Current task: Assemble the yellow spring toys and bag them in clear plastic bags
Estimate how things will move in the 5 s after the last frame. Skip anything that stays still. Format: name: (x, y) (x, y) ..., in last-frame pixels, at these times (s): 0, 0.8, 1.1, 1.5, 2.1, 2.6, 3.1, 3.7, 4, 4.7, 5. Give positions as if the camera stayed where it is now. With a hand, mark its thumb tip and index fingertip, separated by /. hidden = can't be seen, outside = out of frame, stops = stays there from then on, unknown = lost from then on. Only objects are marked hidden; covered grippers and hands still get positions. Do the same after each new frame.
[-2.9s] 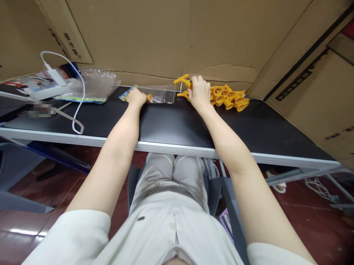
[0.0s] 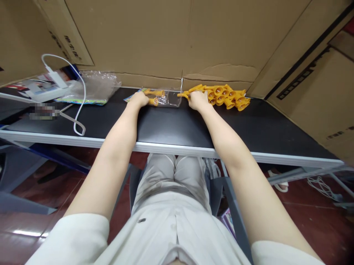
yellow spring toy: (186, 94) (182, 102) (182, 89) (180, 98) (176, 98) (174, 98) (172, 98) (162, 96) (158, 96) stops
left hand: (144, 100)/(143, 97) (143, 96)/(140, 92) (145, 97)/(149, 94) (150, 101)/(153, 97) (154, 97)/(156, 98) stops
right hand: (190, 99)/(188, 98) (187, 103)/(178, 100) (183, 96)/(179, 90) (185, 103)/(183, 101) (181, 101)/(181, 102) (181, 102)/(180, 101) (180, 101)/(178, 101) (178, 102)/(179, 102) (173, 103)/(173, 101) (171, 105)/(168, 102) (171, 105)/(169, 102)

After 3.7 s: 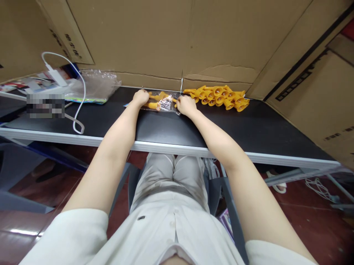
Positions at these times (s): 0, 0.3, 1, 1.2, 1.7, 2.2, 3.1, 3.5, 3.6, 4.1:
yellow spring toy: (191, 91) (191, 91) (191, 91) (191, 91) (191, 91) (191, 91) (190, 92) (187, 88) (188, 87) (204, 75)
right hand: (178, 101)/(179, 102) (173, 102)/(173, 101) (171, 105)/(169, 101) (171, 105)/(169, 102) (187, 98)/(186, 95) (186, 98)/(189, 96) (191, 99)/(191, 93) (189, 85)/(188, 87) (192, 84)/(189, 85) (197, 74)/(198, 70)

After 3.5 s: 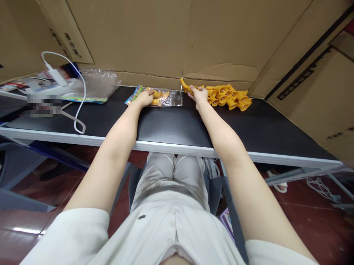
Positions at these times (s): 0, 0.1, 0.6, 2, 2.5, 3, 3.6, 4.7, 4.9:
yellow spring toy: (188, 88) (189, 86) (205, 74) (175, 99) (171, 104) (162, 104) stops
yellow spring toy: hidden hidden (187, 93) (187, 93) (187, 93) (187, 93) (188, 93) (184, 102) (180, 99)
left hand: (151, 96)/(155, 92) (151, 96)/(154, 92) (151, 96)/(154, 91) (151, 89)/(152, 87) (151, 88)/(153, 90) (151, 88)/(151, 86) (155, 89)/(152, 90) stops
right hand: (189, 84)/(189, 86) (193, 83)/(190, 84) (197, 73)/(199, 69) (180, 102)/(178, 102) (180, 100)/(175, 99) (187, 96)/(181, 93) (190, 98)/(191, 93) (193, 105)/(189, 103) (187, 101)/(184, 100)

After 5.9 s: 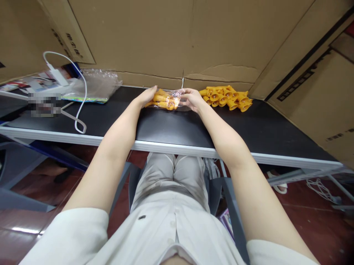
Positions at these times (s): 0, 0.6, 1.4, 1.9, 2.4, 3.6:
clear plastic bag with colorful header: (165, 99) (165, 100) (165, 100) (154, 96) (159, 101) (171, 111)
left hand: (157, 87)/(158, 87) (157, 85)/(160, 87) (158, 91)/(158, 87) (151, 89)/(147, 83) (154, 100)/(155, 89) (161, 96)/(159, 93)
right hand: (178, 98)/(179, 92) (179, 100)/(179, 98) (179, 103)/(180, 103) (172, 97)/(176, 101) (177, 99)/(179, 104) (186, 96)/(186, 99)

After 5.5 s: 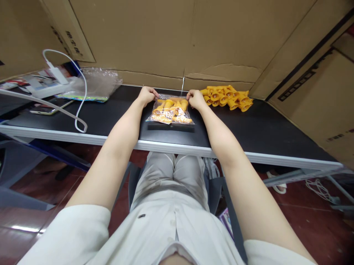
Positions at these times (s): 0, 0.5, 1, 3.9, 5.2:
clear plastic bag with colorful header: (170, 110) (167, 110) (167, 109) hidden (253, 103)
left hand: (158, 99)/(156, 94) (156, 98)/(159, 96) (164, 93)/(170, 91) (159, 96)/(162, 88) (158, 98)/(162, 97)
right hand: (191, 100)/(187, 99) (181, 97)/(187, 101) (179, 97)/(185, 99) unknown

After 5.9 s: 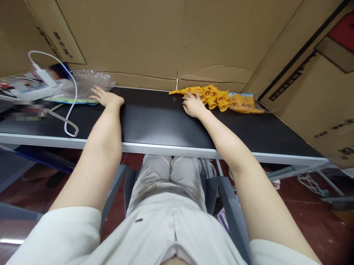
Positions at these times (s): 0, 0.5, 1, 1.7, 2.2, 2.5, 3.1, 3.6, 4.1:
clear plastic bag with colorful header: (84, 86) (84, 86) (106, 87) (139, 88) (146, 94) (163, 71) (147, 89) (145, 92) (145, 92)
left hand: (120, 100)/(104, 94) (111, 99)/(103, 97) unknown
right hand: (184, 105)/(180, 105) (184, 105)/(180, 105) (184, 105)/(180, 105) (184, 105)/(181, 105) (184, 105)/(180, 105) (184, 105)/(180, 104) (183, 105)/(180, 104) (182, 105)/(179, 103) (180, 96)/(182, 89)

